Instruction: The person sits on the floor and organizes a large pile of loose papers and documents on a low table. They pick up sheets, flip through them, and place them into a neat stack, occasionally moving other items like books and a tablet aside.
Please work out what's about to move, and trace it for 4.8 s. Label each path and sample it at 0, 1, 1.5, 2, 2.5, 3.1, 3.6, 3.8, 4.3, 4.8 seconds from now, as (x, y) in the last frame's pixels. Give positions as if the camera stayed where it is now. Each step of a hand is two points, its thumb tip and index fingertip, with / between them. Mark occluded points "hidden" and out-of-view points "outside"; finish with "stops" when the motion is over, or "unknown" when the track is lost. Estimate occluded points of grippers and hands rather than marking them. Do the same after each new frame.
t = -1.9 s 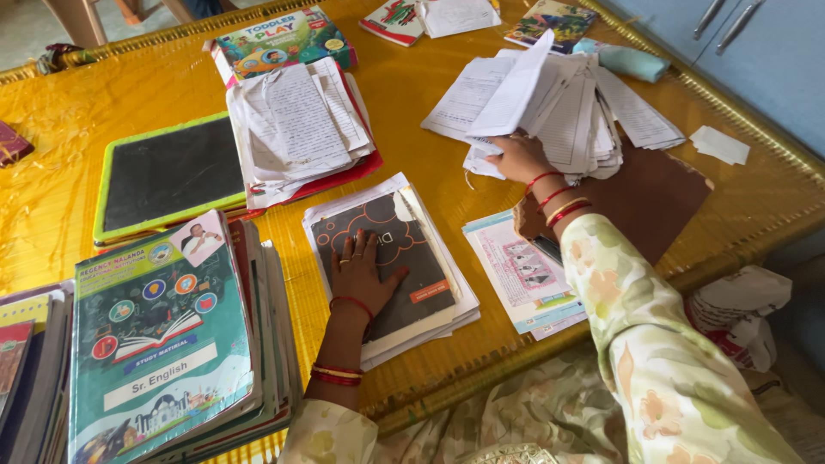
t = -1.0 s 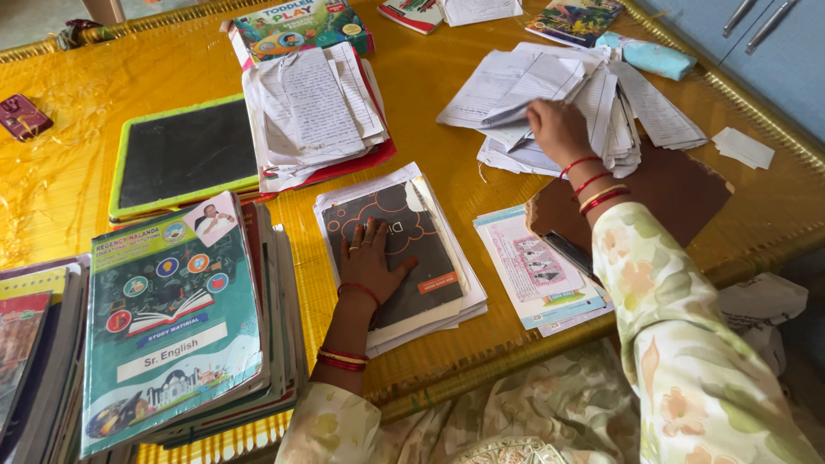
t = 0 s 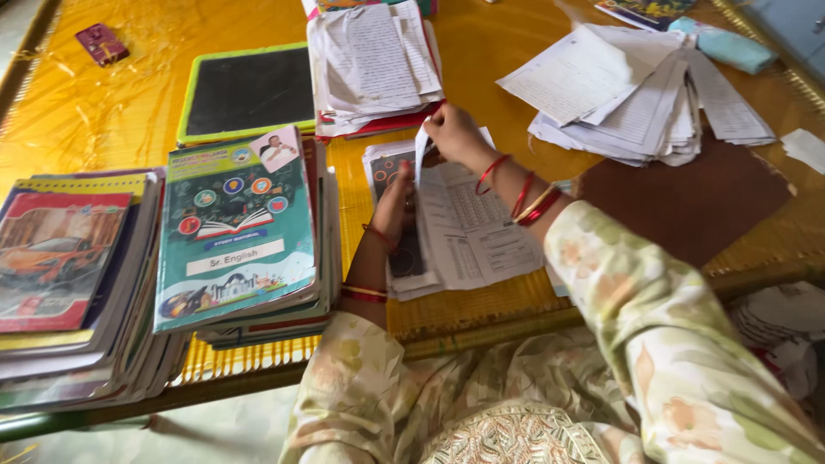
printed Regency Nalanda form: (467, 217) (431, 219) (436, 215) (436, 215) (436, 215) (436, 215) (436, 215) (436, 215) (436, 215) hidden
cream sheet with faint handwriting: (634, 49) (634, 49) (800, 131) (793, 107) (521, 197) (466, 201) (464, 200) (464, 210) (460, 181) (443, 217)
left hand: (402, 169)/(420, 178) (391, 202)/(364, 179) (470, 229)/(444, 188) (469, 229)/(442, 185) (421, 185)/(408, 167) (353, 166)/(376, 171) (361, 162)/(418, 156) (364, 168)/(410, 170) (371, 146)/(424, 153) (400, 187)/(362, 157)
right hand: (425, 120)/(432, 122) (509, 178)/(526, 145) (744, 167)/(752, 152) (756, 133)/(761, 122) (499, 159)/(483, 141) (486, 166)/(477, 137) (489, 169)/(476, 137) (485, 177)/(470, 145) (480, 143)/(467, 108) (478, 223)/(472, 188)

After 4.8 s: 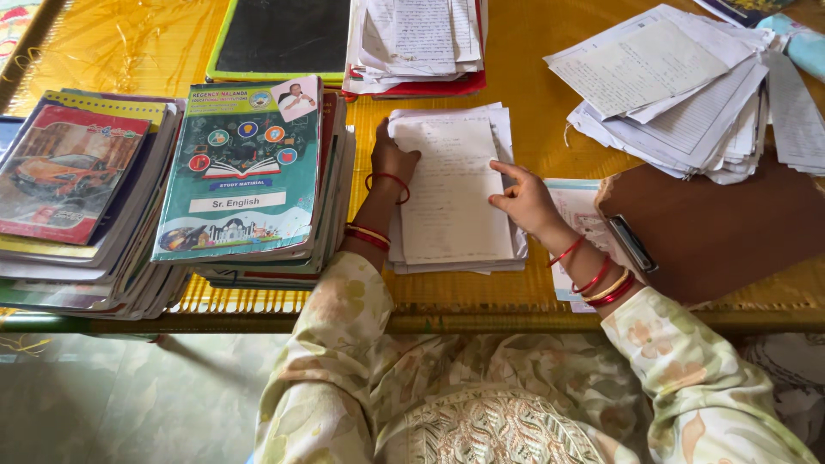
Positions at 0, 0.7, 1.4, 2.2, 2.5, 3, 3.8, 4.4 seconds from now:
cream sheet with dense handwriting: (638, 67) (638, 67) (638, 59) (524, 138) (466, 192) (459, 181) (462, 177) (475, 182)
left hand: (419, 154)/(384, 117) (486, 185)/(456, 144) (487, 183)/(456, 143) (453, 151)/(436, 131) (406, 134)/(419, 133) (427, 161)/(401, 136) (469, 169)/(447, 126) (487, 187)/(461, 145)
right hand: (491, 201)/(490, 164) (512, 181)/(514, 156) (603, 109)/(616, 94) (514, 110)/(514, 121) (447, 123)/(456, 129) (445, 108)/(447, 119) (475, 192)/(510, 156) (578, 117)/(597, 95)

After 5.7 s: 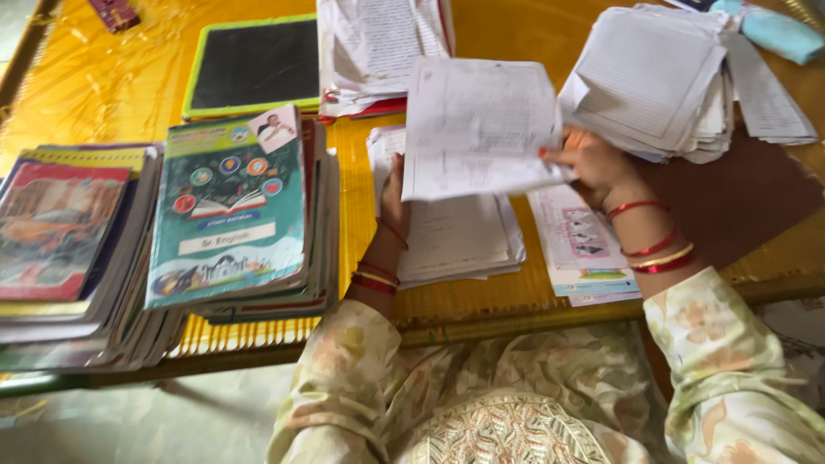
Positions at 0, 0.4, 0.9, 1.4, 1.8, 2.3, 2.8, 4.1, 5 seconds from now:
stapled printed question paper: (483, 129) (455, 187) (448, 203) (447, 198) (441, 197) stops
ruled sheet with creased corner: (638, 80) (638, 80) (638, 80) (638, 80) (638, 80) (638, 80) (638, 80) (631, 78) (600, 59)
left hand: (396, 158)/(420, 152) (404, 177)/(388, 161) (401, 200)/(372, 166) (401, 201)/(376, 170) (394, 158)/(385, 167) (445, 216)/(442, 196) (465, 202)/(438, 166) (478, 213)/(439, 163) (466, 194)/(436, 166)
right hand: (540, 154)/(533, 147) (510, 190)/(498, 197) (502, 211)/(507, 172) (490, 179)/(492, 178) (484, 185)/(495, 166) (486, 188)/(494, 175) (472, 180)/(494, 167) (624, 133)/(685, 121) (653, 111)/(649, 97)

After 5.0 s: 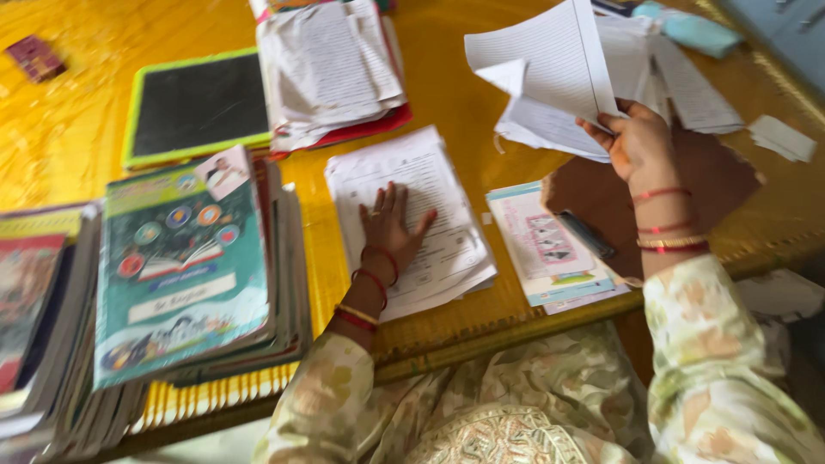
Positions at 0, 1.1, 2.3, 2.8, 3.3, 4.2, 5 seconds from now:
ruled sheet with creased corner: (548, 71) (409, 210) (395, 220) (399, 216) stops
ruled sheet with a few written lines: (625, 64) (625, 64) (625, 64) (625, 64) (625, 64) (569, 80) (415, 187)
left hand: (434, 215)/(402, 189) (358, 190)/(341, 178) (428, 200)/(405, 161) (412, 217)/(376, 200) (433, 231)/(379, 196) (432, 233)/(377, 199) (324, 207)/(345, 194)
right hand: (606, 115)/(600, 102) (474, 251)/(476, 223) (414, 269)/(417, 212) (417, 260)/(420, 207) (454, 224)/(451, 188) (547, 142)/(546, 144) (419, 266)/(409, 245)

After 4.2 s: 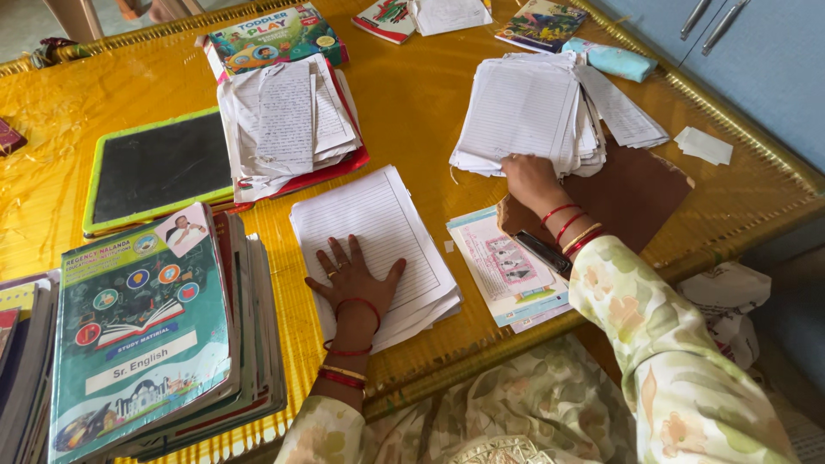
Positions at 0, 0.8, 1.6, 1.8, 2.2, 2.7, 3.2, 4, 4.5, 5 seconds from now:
ruled sheet with a few written lines: (518, 110) (382, 221) (371, 248) (372, 253) (378, 250) (378, 250) (378, 250) (378, 250) hidden hidden
ruled sheet with border: hidden (520, 120) (520, 120) (520, 120) (520, 120) (526, 109) (525, 112) (495, 97) (375, 232) (379, 243)
left hand: (404, 263)/(348, 235) (297, 247)/(317, 232) (373, 264)/(348, 237) (384, 276)/(350, 236) stops
right hand: (506, 167)/(505, 168) (392, 298)/(380, 278) (413, 317)/(395, 298) (410, 321)/(382, 303) (478, 174)/(476, 155) (508, 171)/(520, 135) (490, 160)/(522, 132) (489, 141)/(481, 137) (403, 287)/(401, 282) (406, 293)/(391, 283)

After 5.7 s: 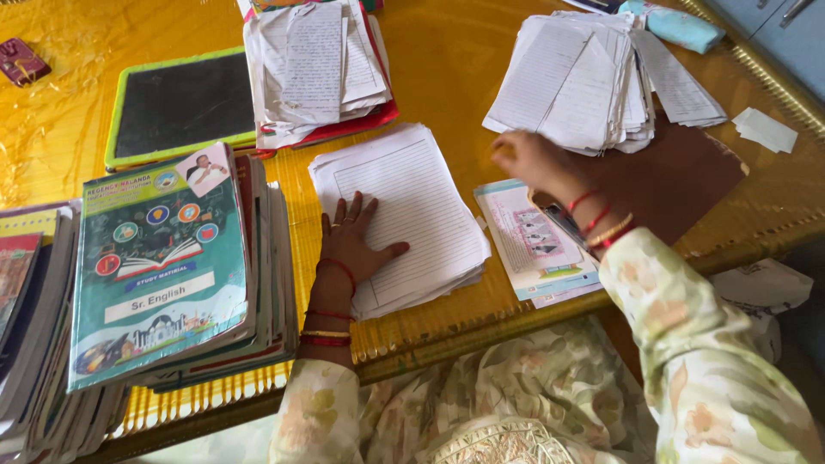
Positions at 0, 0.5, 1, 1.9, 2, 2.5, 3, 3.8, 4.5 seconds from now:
folded ruled sheet: (544, 77) (548, 68) (547, 75) (557, 72) (554, 72) (553, 66) (545, 73) (556, 67) (400, 222)
left hand: (407, 250)/(374, 199) (408, 249)/(375, 199) (409, 249)/(375, 198) (408, 247)/(374, 199) (408, 248)/(373, 199) (410, 250)/(376, 199) (408, 250)/(375, 200) (402, 249)/(372, 203) (390, 236)/(346, 193)
right hand: (494, 160)/(496, 148) (508, 132)/(522, 119) (537, 135)/(538, 118) (540, 140)/(541, 114) (533, 139)/(535, 119) (547, 120)/(544, 114) (516, 140)/(524, 126) (551, 115)/(551, 111) (431, 281)/(411, 270)

